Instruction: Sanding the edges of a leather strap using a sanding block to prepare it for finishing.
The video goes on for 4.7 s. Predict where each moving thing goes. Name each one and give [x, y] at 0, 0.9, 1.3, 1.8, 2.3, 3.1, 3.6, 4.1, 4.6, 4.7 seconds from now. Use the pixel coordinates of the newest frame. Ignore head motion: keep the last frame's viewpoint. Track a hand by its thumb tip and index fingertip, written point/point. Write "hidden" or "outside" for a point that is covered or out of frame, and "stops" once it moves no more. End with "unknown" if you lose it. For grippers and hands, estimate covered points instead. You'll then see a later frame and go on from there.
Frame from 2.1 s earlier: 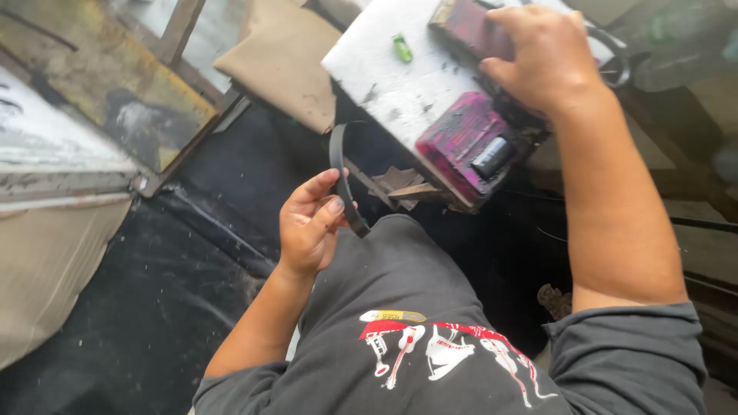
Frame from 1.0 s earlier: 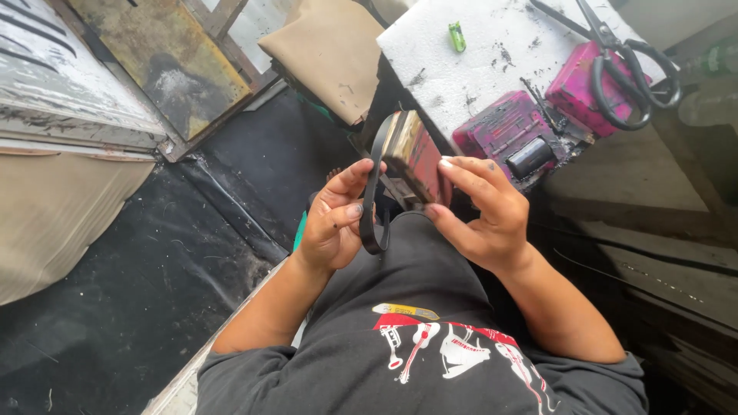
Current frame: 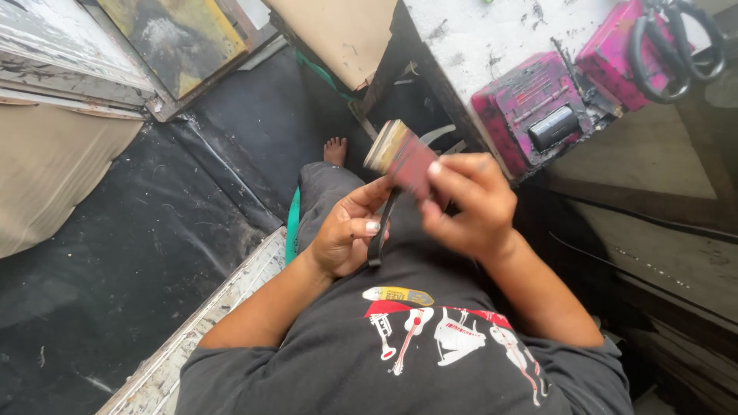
black leather strap: [390, 204] [390, 206] [380, 207] [386, 190] [389, 190] [402, 168] [395, 170] [394, 169] [389, 167] [394, 163]
red sanding block: [408, 163] [403, 162] [389, 168] [403, 143] [418, 144] [450, 127] [431, 128] [431, 125] [425, 112] [430, 106]
left hand: [381, 227]/[395, 178] [388, 235]/[403, 180] [378, 223]/[390, 178] [374, 216]/[395, 166] [378, 216]/[398, 167] [378, 190]/[393, 172] [378, 192]/[401, 149] [374, 193]/[399, 149] [370, 193]/[389, 147] [376, 196]/[393, 146]
right hand: [426, 197]/[432, 172] [423, 194]/[427, 173] [407, 201]/[414, 179] [411, 182]/[426, 152] [426, 175]/[438, 151] [442, 168]/[467, 138] [436, 165]/[454, 138] [436, 161]/[453, 134] [430, 154]/[446, 127] [429, 148]/[450, 120]

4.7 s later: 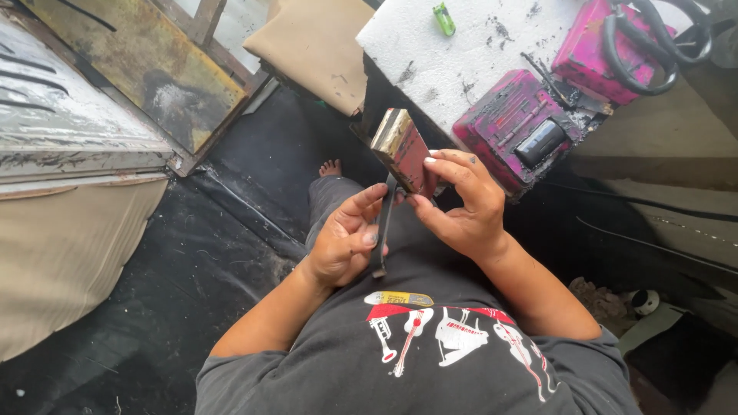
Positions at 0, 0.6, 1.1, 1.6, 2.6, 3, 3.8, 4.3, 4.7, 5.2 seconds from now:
black leather strap: [387, 205] [378, 209] [383, 226] [388, 227] [403, 152] [392, 212] [370, 164] [347, 147] [365, 141] [366, 162]
red sanding block: [407, 153] [390, 167] [391, 178] [392, 180] [383, 205] [399, 166] [458, 142] outside outside [579, 252]
left hand: [376, 240]/[384, 188] [376, 224]/[377, 178] [386, 215]/[385, 187] [393, 209]/[389, 173] [387, 206]/[395, 157] [392, 204]/[392, 171] [362, 189]/[361, 151] [346, 188]/[341, 143] [362, 182]/[357, 138] [364, 194]/[358, 156]
right hand: [415, 191]/[428, 163] [411, 202]/[416, 179] [415, 215]/[418, 190] [416, 212]/[415, 190] [408, 230]/[404, 208] [419, 200]/[425, 173] [484, 190]/[465, 156] outside/[736, 92] [720, 273]/outside [548, 277]/[578, 224]

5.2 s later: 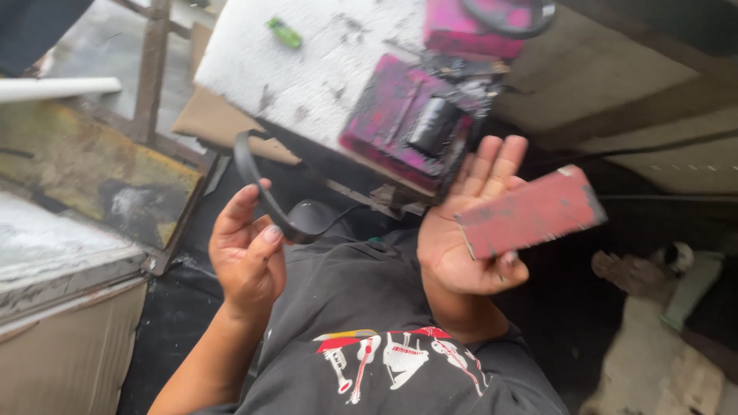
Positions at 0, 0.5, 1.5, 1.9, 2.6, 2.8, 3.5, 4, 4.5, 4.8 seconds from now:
black leather strap: [263, 194] [280, 238] [262, 266] [265, 267] [271, 263] [271, 263] [277, 277] [276, 279] [283, 279] [285, 258]
red sanding block: [530, 213] [438, 308] [318, 236] [322, 232] [354, 239] [346, 251] [299, 262] [290, 259] [294, 260] [283, 289]
left hand: [273, 231]/[252, 190] [277, 256]/[275, 226] [261, 288]/[257, 255] [262, 286]/[259, 254] [266, 279]/[265, 246] [267, 281]/[267, 248] [273, 287]/[274, 255] [275, 284]/[275, 254] [279, 294]/[281, 260] [276, 295]/[283, 256]
right hand: [509, 256]/[516, 180] [420, 337]/[437, 275] [325, 254]/[333, 230] [334, 249]/[340, 224] [334, 249]/[344, 212] [337, 281]/[342, 223] [306, 284]/[302, 257] [302, 283]/[300, 255] [311, 277]/[306, 265] [302, 308]/[294, 291]

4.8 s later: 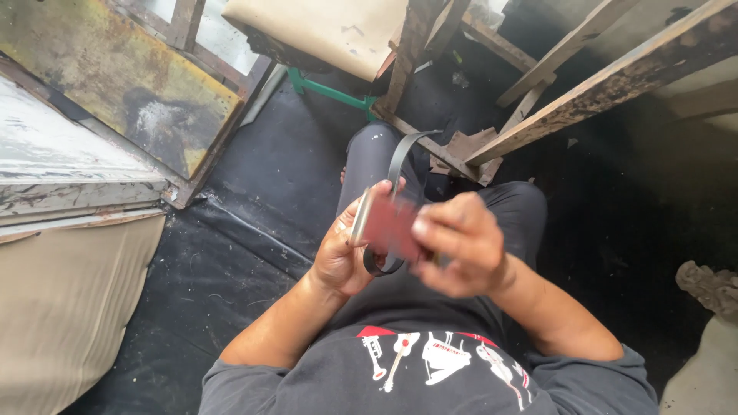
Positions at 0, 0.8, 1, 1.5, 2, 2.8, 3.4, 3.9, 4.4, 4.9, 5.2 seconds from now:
black leather strap: [394, 184] [400, 181] [396, 203] [397, 197] [404, 198] [416, 172] [427, 142] outside hidden hidden hidden
red sanding block: [392, 225] [402, 222] [390, 260] [391, 264] [397, 250] [411, 218] [593, 160] [730, 64] hidden hidden hidden
left hand: [373, 235]/[390, 182] [378, 236]/[396, 180] [377, 234]/[395, 184] [378, 235]/[396, 183] [379, 232]/[401, 183] [382, 251]/[403, 191] [385, 203]/[412, 153] outside unknown
right hand: [414, 260]/[412, 230] [421, 255]/[423, 228] [413, 289]/[411, 263] [414, 296]/[410, 265] [417, 279]/[413, 252] [436, 235]/[441, 223] [538, 222]/[626, 136] [707, 173]/outside unknown

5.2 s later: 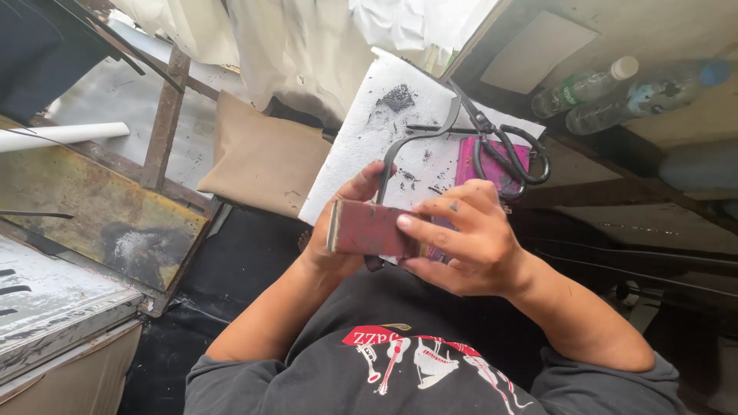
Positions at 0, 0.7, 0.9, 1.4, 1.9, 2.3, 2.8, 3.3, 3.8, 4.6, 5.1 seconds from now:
black leather strap: [384, 179] [393, 185] [381, 210] [382, 210] [383, 202] [385, 197] [382, 196] [401, 194] [399, 200] [408, 174] [409, 163]
red sanding block: [376, 231] [382, 226] [401, 183] [400, 178] [414, 144] [449, 124] [459, 122] [420, 149] [421, 171] [402, 211] [409, 196]
left hand: [374, 215]/[378, 162] [366, 228]/[384, 183] [373, 235]/[374, 195] [374, 240]/[375, 195] [370, 246]/[375, 202] [373, 224]/[378, 196] [367, 220]/[378, 193] [388, 220]/[393, 190] [387, 235]/[392, 181] [387, 237]/[396, 180] [387, 231]/[395, 192]
right hand: [399, 255]/[399, 224] [408, 263]/[402, 229] [423, 221]/[419, 190] [420, 216]/[417, 183] [432, 181]/[433, 150] [459, 168]/[472, 129] [465, 171]/[481, 130] [438, 190]/[446, 152] [441, 210]/[439, 179] [431, 243]/[421, 220] [435, 230]/[434, 202]

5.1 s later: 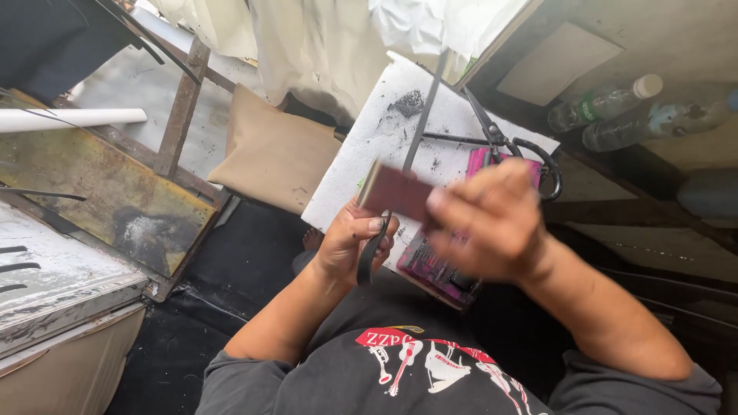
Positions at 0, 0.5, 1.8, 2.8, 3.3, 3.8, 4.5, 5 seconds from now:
black leather strap: [408, 161] [392, 206] [399, 192] [371, 183] [378, 187] [382, 185] [377, 204] [380, 209]
red sanding block: [401, 194] [413, 183] [391, 121] [407, 96] [365, 232] [365, 246] [397, 170] [396, 175]
left hand: [381, 229]/[392, 190] [382, 226]/[390, 180] [389, 201]/[382, 168] [360, 221]/[365, 178] [365, 227]/[368, 180] [369, 231]/[372, 177] [369, 230]/[372, 183] [374, 236]/[375, 191]
right hand: [426, 229]/[426, 201] [434, 226]/[437, 193] [421, 161]/[423, 112] [422, 134]/[432, 96] [390, 260]/[389, 213] [385, 272]/[388, 224] [410, 209]/[423, 157] [411, 206]/[418, 156]

